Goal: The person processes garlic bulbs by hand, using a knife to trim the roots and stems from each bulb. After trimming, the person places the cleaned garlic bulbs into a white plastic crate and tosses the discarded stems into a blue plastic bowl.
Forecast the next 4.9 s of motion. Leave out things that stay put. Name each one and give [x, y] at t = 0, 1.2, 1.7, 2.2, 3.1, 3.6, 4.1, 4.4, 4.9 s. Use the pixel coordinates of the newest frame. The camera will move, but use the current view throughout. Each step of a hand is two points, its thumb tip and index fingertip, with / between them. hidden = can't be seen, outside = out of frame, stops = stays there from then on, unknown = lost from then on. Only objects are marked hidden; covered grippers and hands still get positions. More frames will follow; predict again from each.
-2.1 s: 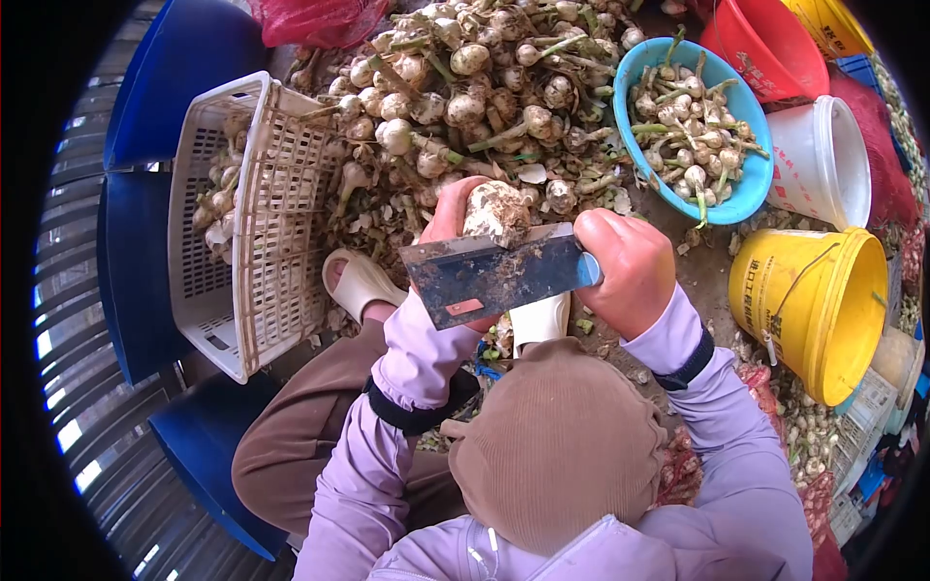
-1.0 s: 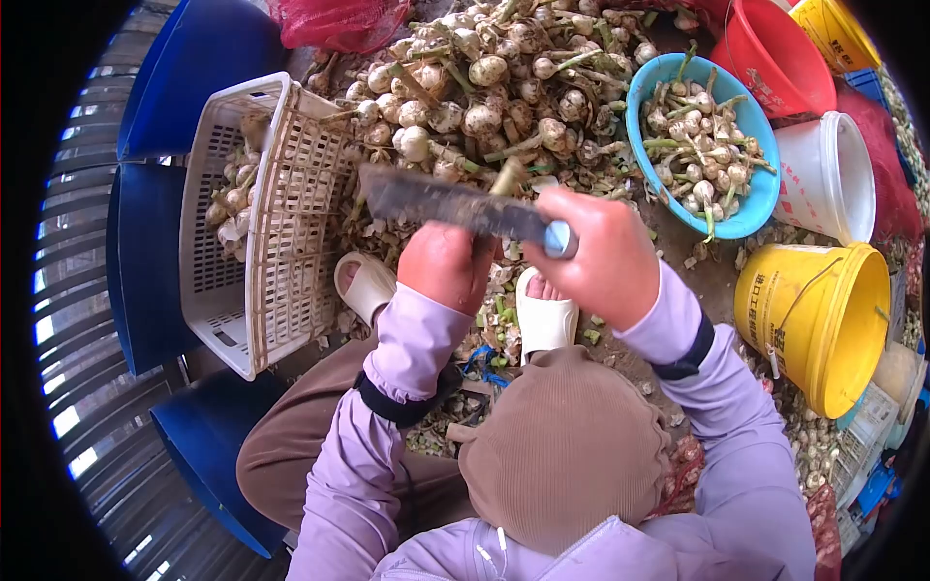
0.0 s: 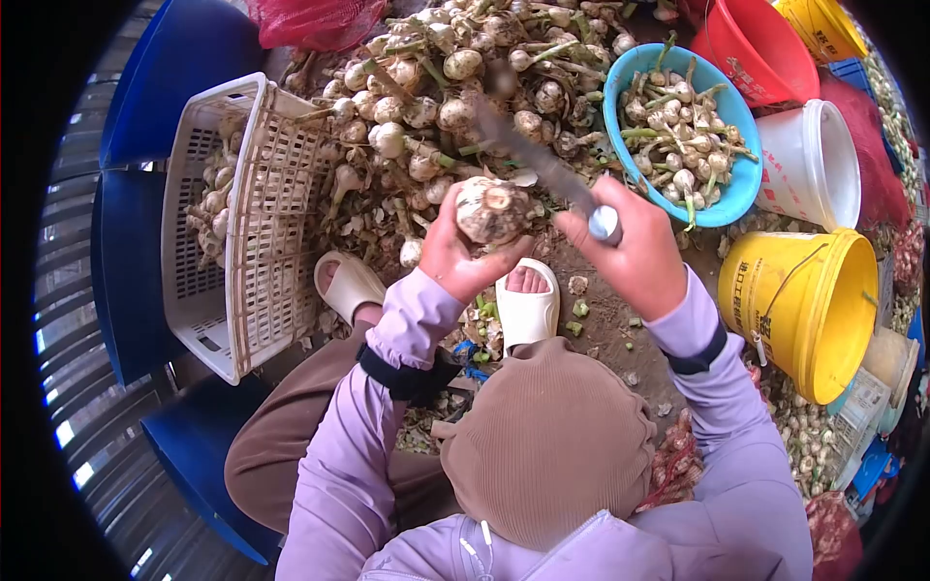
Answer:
cleaver with blue handle: [543, 163] [533, 126] [438, 197] [532, 117] [474, 274] [504, 232] [465, 282] [471, 271] [417, 219]
garlic bulb: [491, 212] [526, 172] [443, 220] hidden hidden hidden hidden hidden hidden
garlic bulb: [530, 123] [530, 123] [530, 123] [527, 123] [475, 219] [420, 236] [432, 245] [439, 250] [450, 258]
left hand: [525, 249]/[498, 185] [464, 225]/[425, 177] [459, 219]/[457, 201] [310, 210]/[272, 153] [496, 272]/[459, 198] [471, 267]/[438, 207] unknown
right hand: [556, 236]/[582, 221] [508, 217]/[520, 174] [514, 226]/[523, 217] [519, 130]/[539, 120] [543, 268]/[552, 242] [562, 241]/[573, 219] [543, 264]/[547, 243] [549, 256]/[553, 231] [487, 252]/[509, 216]

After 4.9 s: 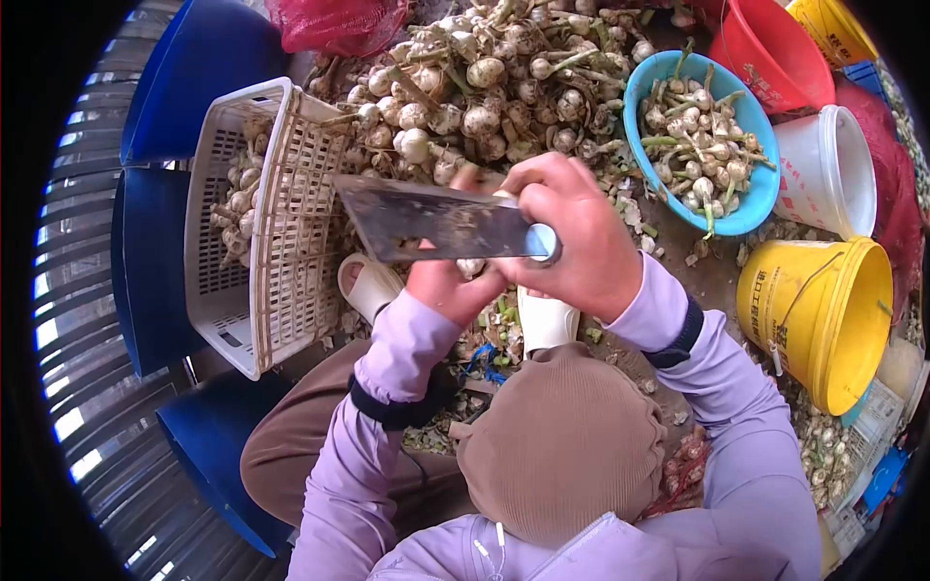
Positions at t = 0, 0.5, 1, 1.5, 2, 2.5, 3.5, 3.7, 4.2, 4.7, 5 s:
cleaver with blue handle: [443, 224] [464, 206] [550, 120] [677, 106] [565, 123] [558, 178] [500, 291] [586, 187] [454, 303] [580, 216] [499, 169]
garlic bulb: [474, 261] [462, 233] [220, 228] hidden hidden hidden hidden hidden hidden hidden hidden
garlic bulb: hidden hidden hidden hidden hidden [511, 218] [512, 235] [502, 263] [488, 243] [429, 234] [185, 197]
left hand: [512, 254]/[492, 193] [481, 227]/[484, 224] [203, 225]/[176, 217] [477, 242]/[476, 213] [465, 257]/[467, 233] [519, 232]/[503, 189] [544, 299]/[521, 242] [541, 291]/[519, 235] [464, 229]/[488, 211] [441, 228]/[443, 208] [203, 203]/[182, 186]
right hand: [510, 256]/[531, 222] [534, 241]/[547, 224] [563, 160]/[576, 143] [636, 158]/[657, 152] [589, 161]/[595, 145] [569, 244]/[588, 224] [591, 265]/[591, 258] [614, 229]/[620, 220] [530, 264]/[531, 236] [564, 226]/[588, 225] [517, 213]/[536, 194]

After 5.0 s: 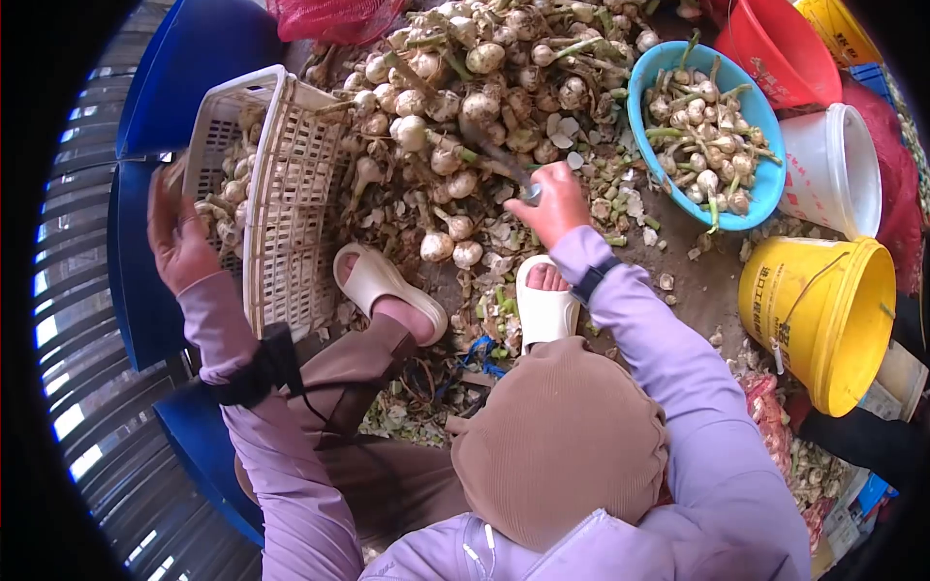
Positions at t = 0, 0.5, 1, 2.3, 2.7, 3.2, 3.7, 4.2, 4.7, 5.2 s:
cleaver with blue handle: [498, 157] [600, 165] [471, 270] [512, 168] [569, 198] [508, 160] [528, 226] [497, 265] [507, 195] [489, 209]
garlic bulb: hidden [502, 191] [487, 207] [464, 243] [433, 233] hidden hidden hidden hidden hidden
garlic bulb: hidden hidden hidden hidden hidden hidden [509, 197] [524, 219] [529, 237] [443, 233]
left hand: [192, 194]/[171, 178] [485, 189]/[513, 190] [513, 246]/[475, 181] [452, 204]/[469, 200] [439, 231]/[438, 204] [377, 219]/[364, 194] [535, 229]/[501, 186] [546, 247]/[521, 195] [544, 264]/[519, 201] [462, 214]/[468, 206]
right hand: [517, 203]/[536, 183] [557, 232]/[563, 229] [557, 266]/[564, 238] [531, 241]/[550, 227] [568, 224]/[585, 223] [525, 201]/[543, 184] [575, 249]/[593, 230] [570, 265]/[579, 246] [537, 251]/[560, 210] [538, 236]/[561, 222]

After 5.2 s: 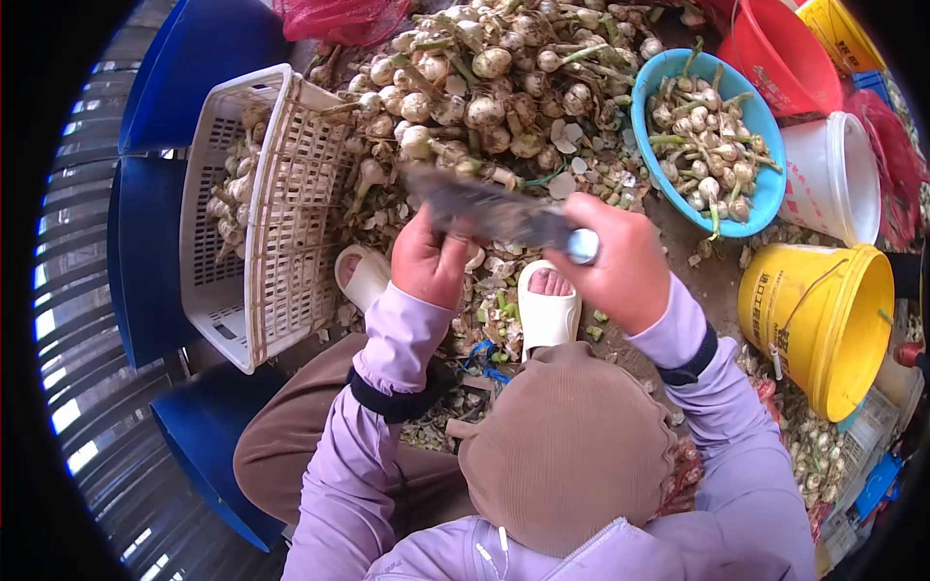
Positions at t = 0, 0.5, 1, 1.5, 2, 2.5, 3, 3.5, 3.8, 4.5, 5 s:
cleaver with blue handle: [497, 214] [492, 111] [458, 107] [422, 147] [507, 224] [485, 273] [519, 268] [477, 248] [473, 274] [557, 135] [353, 76]
garlic bulb: [450, 237] [207, 212] hidden hidden hidden hidden hidden hidden hidden hidden hidden
garlic bulb: [416, 142] [416, 142] [416, 142] [416, 144] [467, 191] [484, 216] [501, 230] [534, 225] [515, 237] [387, 192] hidden
left hand: [469, 218]/[475, 210] [208, 183]/[173, 163] [471, 222]/[462, 194] [441, 204]/[442, 203] [488, 232]/[460, 182] [535, 264]/[491, 196] [543, 288]/[506, 212] [533, 248]/[520, 190] [486, 228]/[487, 219] [392, 190]/[389, 170] [450, 206]/[452, 176]
right hand: [545, 241]/[567, 228] [518, 146]/[532, 129] [496, 126]/[499, 107] [466, 173]/[464, 154] [557, 243]/[574, 220] [569, 266]/[575, 242] [569, 266]/[590, 235] [531, 274]/[555, 243] [540, 268]/[548, 236] [568, 182]/[589, 173] [400, 93]/[401, 71]

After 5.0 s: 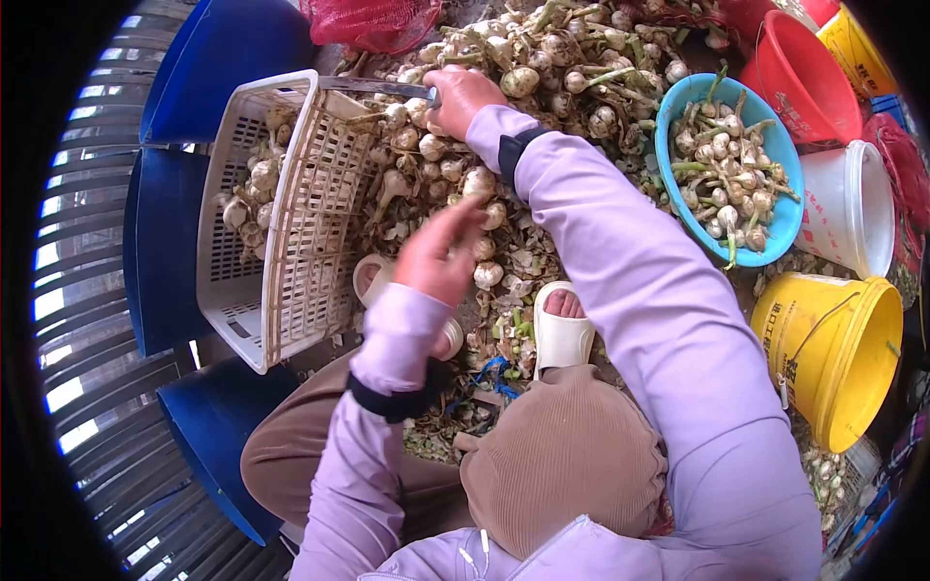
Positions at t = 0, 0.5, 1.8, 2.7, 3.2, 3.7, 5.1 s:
cleaver with blue handle: [381, 89] [639, 197] [479, 284] [577, 172] [459, 133] [523, 287] [531, 247]
garlic bulb: hidden [461, 196] [535, 246] [437, 237] hidden hidden hidden
garlic bulb: [519, 81] [519, 81] [519, 81] [519, 81] [525, 86] [526, 234] [504, 274]
left hand: [474, 229]/[477, 198] [449, 203]/[484, 187] [562, 295]/[547, 226] [450, 232]/[445, 203] [435, 238]/[382, 185] [550, 270]/[523, 209] [501, 235]/[508, 218]
right hand: [428, 108]/[429, 86] [566, 242]/[562, 221] [551, 299]/[557, 250] [580, 225]/[606, 225] [506, 155]/[506, 137] [587, 295]/[603, 277] [561, 283]/[578, 260]

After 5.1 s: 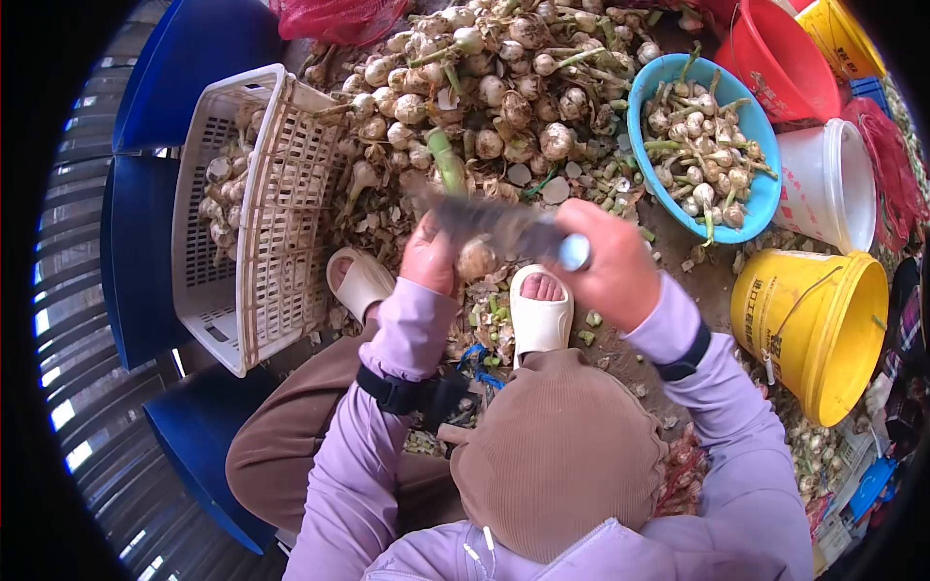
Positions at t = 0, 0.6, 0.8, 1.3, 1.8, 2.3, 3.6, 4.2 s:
cleaver with blue handle: [501, 228] [568, 152] [540, 115] [551, 147] [494, 264] [589, 197] [502, 166] [565, 204]
garlic bulb: [475, 257] [391, 206] [207, 223] hidden hidden hidden hidden hidden
garlic bulb: [557, 141] [557, 141] [554, 143] [505, 208] [500, 216] [468, 255] [219, 204] hidden
garlic bulb: [449, 173] [449, 173] [449, 173] [449, 173] [449, 173] [449, 173] [449, 173] [453, 201]
left hand: [470, 217]/[478, 200] [397, 212]/[394, 189] [213, 206]/[185, 195] [538, 243]/[506, 186] [540, 270]/[516, 194] [524, 288]/[485, 220] [227, 212]/[192, 198] [466, 215]/[476, 191]
right hand: [534, 263]/[551, 238] [578, 201]/[602, 198] [553, 158]/[573, 139] [544, 230]/[559, 209] [565, 275]/[573, 245] [607, 233]/[622, 216] [521, 207]/[535, 188] [547, 254]/[567, 241]

